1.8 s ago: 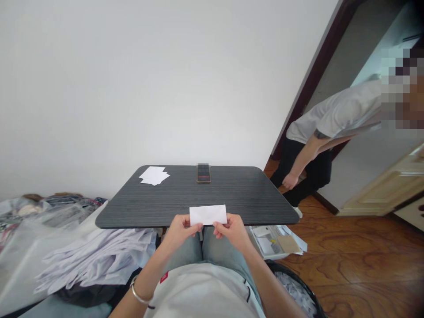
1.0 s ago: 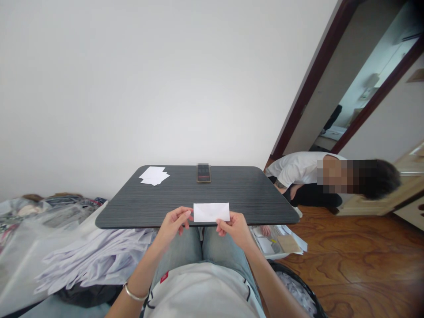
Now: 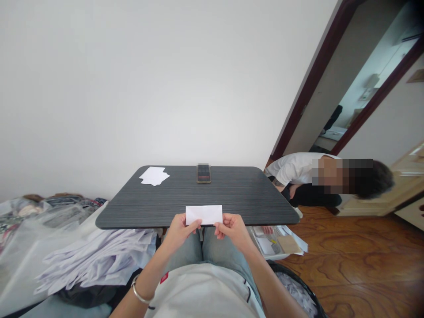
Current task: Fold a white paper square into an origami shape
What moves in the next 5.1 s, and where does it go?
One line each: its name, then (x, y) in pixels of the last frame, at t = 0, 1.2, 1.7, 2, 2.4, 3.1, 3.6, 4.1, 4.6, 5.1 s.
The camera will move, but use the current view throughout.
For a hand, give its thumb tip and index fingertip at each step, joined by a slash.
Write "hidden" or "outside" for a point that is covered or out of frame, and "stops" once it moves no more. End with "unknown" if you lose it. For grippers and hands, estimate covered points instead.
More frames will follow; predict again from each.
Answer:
folded white origami paper: (204, 215) (215, 209) (207, 216) (211, 212) (208, 215) (205, 217) (203, 217) (208, 214) (205, 216) (205, 218)
left hand: (202, 220)/(198, 229) (194, 215)/(191, 220) (206, 226)/(204, 230) (192, 217)/(191, 222) (193, 212)/(197, 217) (204, 225)/(204, 229) (203, 223)/(204, 221) (196, 216)/(199, 209) (202, 221)/(206, 216) (201, 221)/(204, 209)
right hand: (214, 223)/(216, 228) (222, 213)/(221, 220) (215, 219)/(215, 229) (219, 215)/(219, 225) (217, 218)/(216, 227) (216, 218)/(215, 224) (217, 219)/(214, 214) (219, 214)/(219, 220) (217, 216)/(215, 222) (214, 223)/(211, 220)

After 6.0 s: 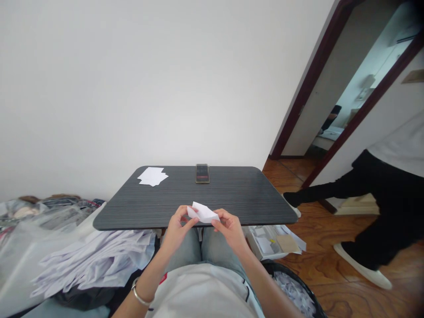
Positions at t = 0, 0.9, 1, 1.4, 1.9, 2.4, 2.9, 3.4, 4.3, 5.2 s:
folded white origami paper: (203, 213) (205, 215) (205, 215) (207, 218) (210, 219) (206, 219) (202, 221) (202, 223) (204, 224) (206, 218)
left hand: (198, 218)/(198, 213) (201, 219)/(201, 207) (201, 219)/(200, 207) (204, 222)/(204, 212) (200, 218)/(202, 221) (205, 221)/(202, 214) (208, 221)/(206, 223) (207, 221)/(206, 228) (202, 217)/(202, 217) (206, 221)/(204, 224)
right hand: (212, 221)/(211, 222) (210, 223)/(211, 223) (211, 222)/(211, 224) (210, 222)/(210, 224) (209, 221)/(214, 226) (210, 220)/(215, 210) (208, 220)/(207, 230) (212, 217)/(212, 230) (207, 221)/(210, 229) (212, 216)/(214, 222)

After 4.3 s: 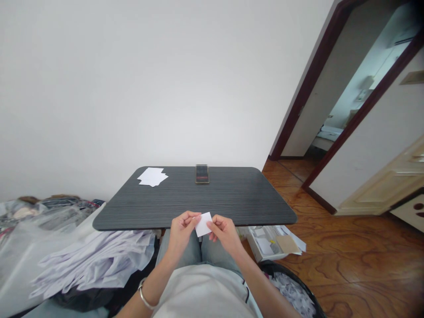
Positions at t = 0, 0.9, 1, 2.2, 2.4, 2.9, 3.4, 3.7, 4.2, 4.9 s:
left hand: (202, 218)/(202, 218) (206, 221)/(204, 225) (206, 221)/(204, 223) (202, 223)/(202, 222) (203, 224)/(204, 225) (202, 224)/(203, 225) (204, 226)/(208, 222) (203, 226)/(208, 224) (201, 227)/(206, 227) (204, 224)/(207, 224)
right hand: (207, 221)/(210, 230) (212, 217)/(213, 223) (212, 218)/(213, 223) (215, 222)/(211, 225) (212, 224)/(211, 218) (214, 227)/(212, 223) (212, 224)/(211, 224) (213, 221)/(214, 222) (215, 221)/(215, 223) (213, 217)/(214, 227)

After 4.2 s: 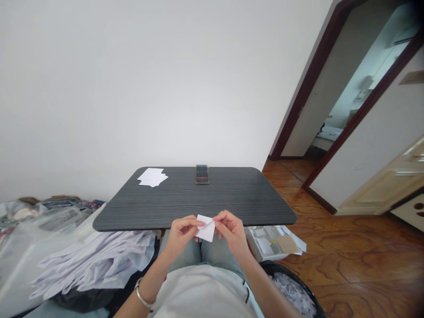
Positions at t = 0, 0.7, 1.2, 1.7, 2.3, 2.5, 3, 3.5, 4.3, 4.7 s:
left hand: (201, 227)/(206, 227) (203, 224)/(207, 224) (203, 221)/(205, 221) (199, 217)/(201, 222) (206, 224)/(205, 221) (206, 224)/(205, 220) (207, 224)/(206, 221) (206, 221)/(204, 223) stops

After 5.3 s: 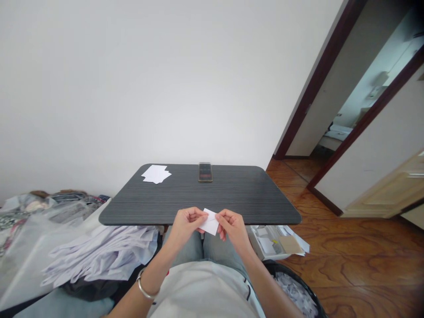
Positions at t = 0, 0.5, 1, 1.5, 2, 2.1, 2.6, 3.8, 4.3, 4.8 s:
left hand: (210, 217)/(207, 219) (211, 218)/(208, 220) (209, 217)/(207, 218) (210, 217)/(206, 219) (211, 218)/(199, 217) (208, 217)/(197, 216) (203, 214)/(195, 212) (210, 218)/(206, 224) (211, 219)/(206, 224) (205, 216)/(201, 222)

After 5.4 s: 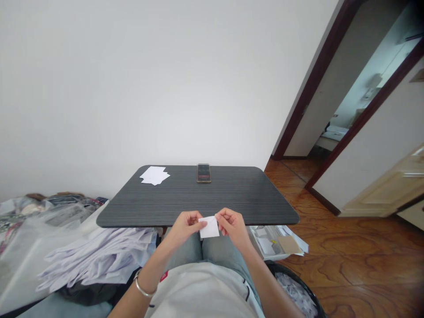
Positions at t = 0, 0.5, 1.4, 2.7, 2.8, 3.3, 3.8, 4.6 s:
folded white origami paper: (209, 227) (206, 215) (204, 212) (204, 208) stops
left hand: (209, 222)/(202, 226) (207, 218)/(200, 219) (203, 211)/(203, 208) (203, 206)/(206, 202) stops
right hand: (216, 214)/(217, 222) (209, 220)/(211, 211) (209, 213)/(208, 213) (207, 205)/(208, 205) (208, 205)/(209, 205) (209, 205)/(210, 204) (211, 204)/(211, 204) (207, 202)/(207, 206)

